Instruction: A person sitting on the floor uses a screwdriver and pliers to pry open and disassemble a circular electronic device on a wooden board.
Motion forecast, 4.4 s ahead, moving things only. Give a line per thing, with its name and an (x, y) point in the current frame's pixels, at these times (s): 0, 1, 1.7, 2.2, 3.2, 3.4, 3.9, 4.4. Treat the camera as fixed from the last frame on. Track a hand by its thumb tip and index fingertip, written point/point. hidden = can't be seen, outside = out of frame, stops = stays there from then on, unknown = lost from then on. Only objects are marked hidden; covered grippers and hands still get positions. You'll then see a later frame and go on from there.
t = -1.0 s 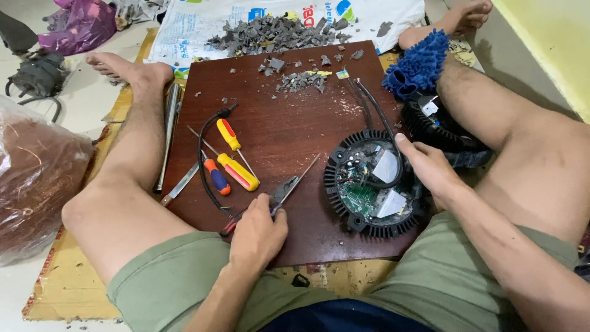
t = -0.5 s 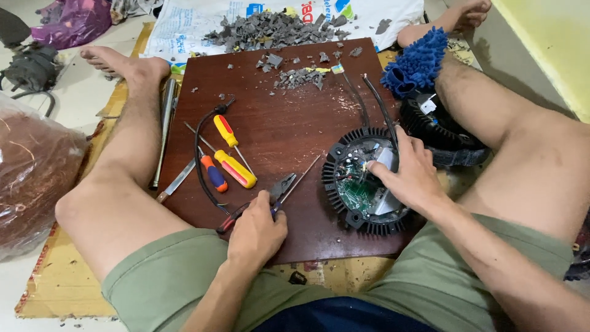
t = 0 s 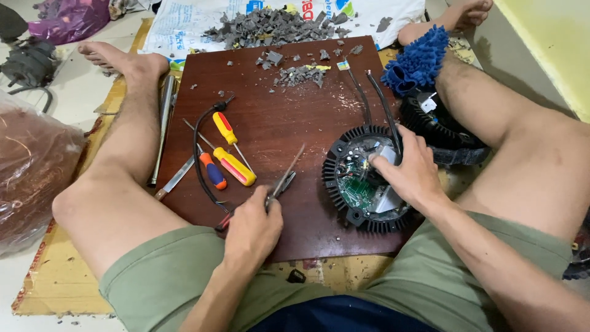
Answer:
long thin screwdriver with dark handle: (281, 183) (326, 196) (347, 181) (316, 182) (316, 195) (316, 200) (317, 193) (315, 190)
round black finned device with exposed circuit board and cables: (372, 181) (363, 186) (360, 184) (359, 183) (356, 190) (365, 188) (362, 189) (360, 188)
left hand: (274, 204)/(275, 195) (313, 212)/(325, 199) (394, 246)/(345, 214) (308, 188)/(317, 186) (305, 207)/(316, 199) (300, 215)/(309, 210) (301, 210)/(313, 201) (299, 205)/(312, 202)
right hand: (372, 158)/(398, 126) (379, 121)/(387, 158) (370, 122)/(381, 148) (367, 124)/(380, 151) (343, 123)/(369, 153) (361, 119)/(368, 123) (340, 125)/(365, 155) (336, 127)/(366, 151)

